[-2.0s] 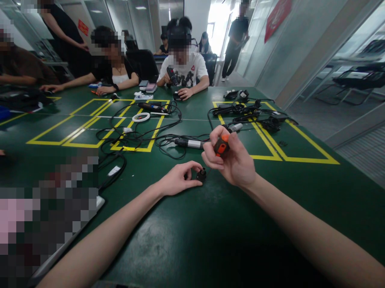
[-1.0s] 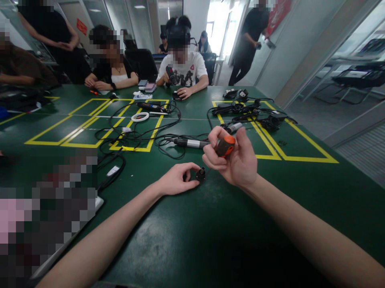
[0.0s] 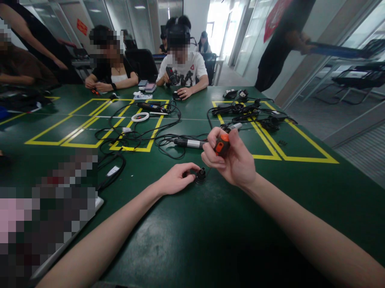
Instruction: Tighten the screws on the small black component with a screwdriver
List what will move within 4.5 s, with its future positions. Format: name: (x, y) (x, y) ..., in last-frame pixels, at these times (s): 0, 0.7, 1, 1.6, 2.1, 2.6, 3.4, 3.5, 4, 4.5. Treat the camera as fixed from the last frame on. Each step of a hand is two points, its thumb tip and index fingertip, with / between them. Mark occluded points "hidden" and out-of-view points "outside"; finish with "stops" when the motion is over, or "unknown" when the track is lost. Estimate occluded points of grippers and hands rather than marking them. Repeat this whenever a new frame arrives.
left hand: (194, 177)/(201, 175) (196, 177)/(201, 174) (196, 176)/(201, 175) (196, 177)/(201, 175) (197, 179)/(201, 174) (202, 185)/(203, 172) stops
right hand: (232, 126)/(215, 148) (238, 115)/(217, 154) (238, 117)/(216, 154) (239, 117)/(216, 150) (234, 125)/(217, 148) (236, 118)/(217, 155) (235, 120)/(219, 150) (234, 124)/(219, 147) (237, 126)/(216, 155) (236, 121)/(217, 160)

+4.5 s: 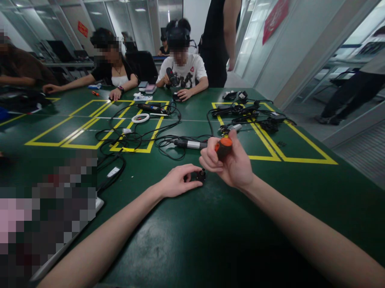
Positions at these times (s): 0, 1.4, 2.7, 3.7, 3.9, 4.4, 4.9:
left hand: (203, 185)/(204, 175) (203, 185)/(204, 172) (203, 186)/(203, 173) (200, 178)/(202, 174) (198, 176)/(202, 173) (200, 186)/(201, 175) (201, 186)/(202, 175)
right hand: (236, 122)/(217, 161) (232, 129)/(212, 153) (230, 126)/(213, 146) (226, 127)/(214, 153) (227, 126)/(215, 153) (237, 132)/(218, 151) (237, 125)/(219, 159)

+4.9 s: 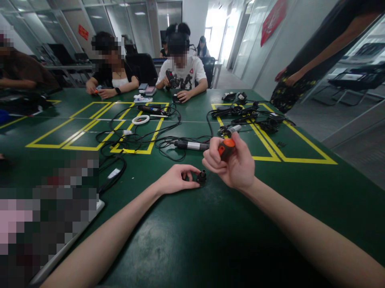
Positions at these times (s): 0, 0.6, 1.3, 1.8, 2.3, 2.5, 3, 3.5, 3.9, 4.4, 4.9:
right hand: (236, 126)/(219, 160) (231, 123)/(222, 165) (237, 124)/(220, 159) (235, 121)/(222, 160) (230, 123)/(220, 156) (238, 126)/(222, 157) (229, 122)/(218, 154) (228, 129)/(218, 148) (235, 120)/(219, 154) (227, 126)/(218, 158) (230, 130)/(218, 152)

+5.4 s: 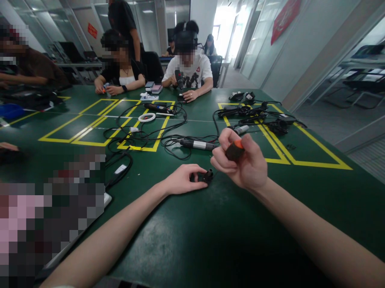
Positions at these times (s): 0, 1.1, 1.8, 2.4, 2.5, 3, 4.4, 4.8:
orange and black screwdriver: (233, 152) (241, 146) (241, 153) (242, 150) (238, 153) (243, 150) (243, 165) (242, 157)
right hand: (246, 131)/(230, 153) (253, 116)/(235, 149) (244, 128)/(236, 157) (250, 123)/(239, 153) (241, 129)/(235, 150) (245, 124)/(240, 150) (236, 143)/(239, 166) (243, 131)/(243, 158)

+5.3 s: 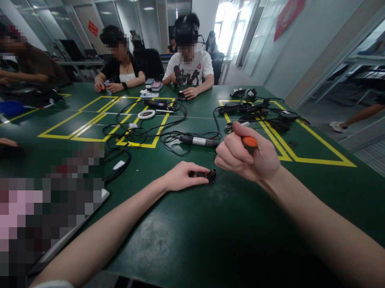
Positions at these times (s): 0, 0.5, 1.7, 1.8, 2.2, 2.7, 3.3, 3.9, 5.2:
orange and black screwdriver: (244, 147) (240, 144) (233, 149) (232, 150) (234, 154) (233, 159) (231, 156) (231, 156) (226, 152)
left hand: (209, 183)/(211, 174) (208, 183)/(211, 175) (204, 189)/(208, 177) (203, 189)/(207, 178) (206, 187)/(206, 172) (208, 183)/(207, 174) (208, 184)/(206, 174) (211, 190)/(203, 179) (211, 186)/(206, 177)
right hand: (233, 118)/(250, 161) (244, 116)/(239, 157) (228, 125)/(226, 147) (226, 126)/(224, 149) (230, 150)/(218, 148) (242, 153)/(222, 158) (241, 155)/(213, 145) (234, 151)/(205, 142) (221, 152)/(209, 146)

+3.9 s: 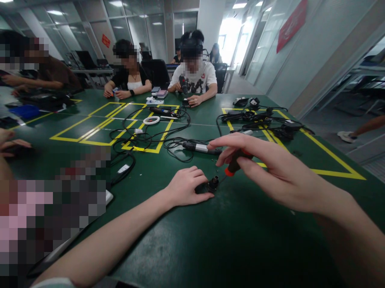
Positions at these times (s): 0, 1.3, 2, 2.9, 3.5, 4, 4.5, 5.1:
orange and black screwdriver: (233, 164) (229, 160) (230, 158) (238, 163) (236, 156) (240, 155) (240, 157) (243, 156)
right hand: (236, 160)/(208, 150) (224, 160)/(212, 153) (225, 156)/(214, 148) (241, 166)/(242, 170) (226, 158)/(231, 153) (224, 154)/(234, 155) (223, 150)/(235, 157) (231, 153)/(236, 154)

